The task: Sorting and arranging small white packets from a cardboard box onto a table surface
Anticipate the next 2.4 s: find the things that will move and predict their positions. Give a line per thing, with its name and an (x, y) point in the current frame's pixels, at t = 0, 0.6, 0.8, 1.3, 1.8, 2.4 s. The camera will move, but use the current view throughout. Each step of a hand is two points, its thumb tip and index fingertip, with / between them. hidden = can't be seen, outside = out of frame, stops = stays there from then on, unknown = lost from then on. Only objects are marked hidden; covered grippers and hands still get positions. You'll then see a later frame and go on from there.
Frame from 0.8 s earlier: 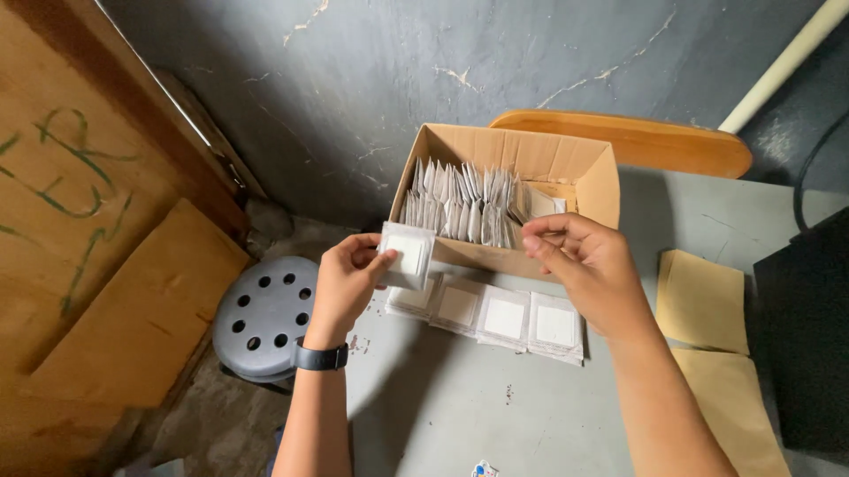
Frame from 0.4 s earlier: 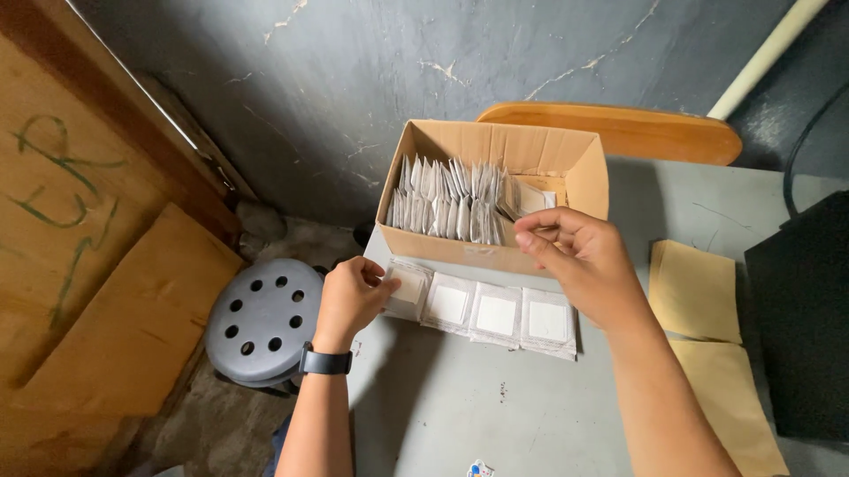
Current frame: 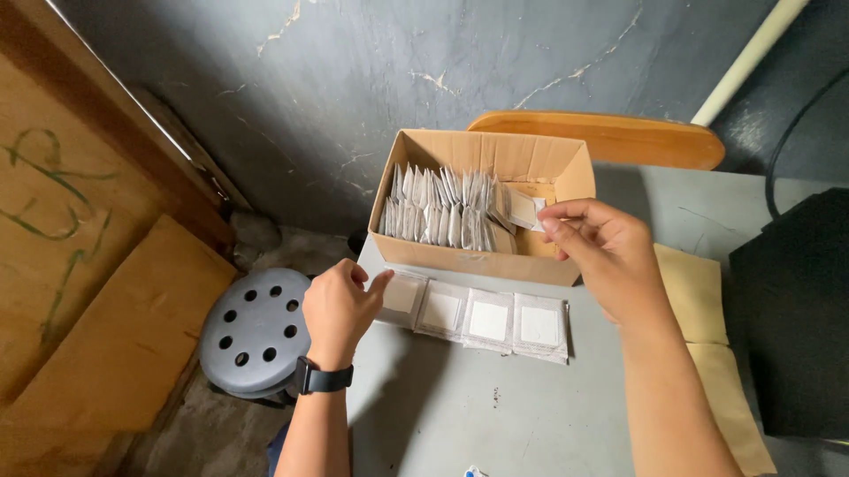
small white square packet: (501, 238) (501, 238) (501, 238) (505, 240) (509, 239) (517, 216)
left hand: (384, 278)/(364, 286) (487, 207)/(487, 207) (488, 232)/(483, 221) (482, 230)/(481, 219) (497, 227)/(505, 226) (511, 195)/(506, 168)
right hand: (548, 222)/(546, 213) (605, 198)/(601, 194) (605, 199)/(601, 195) (589, 203)/(583, 201) (584, 206)/(577, 201) (560, 215)/(567, 190)

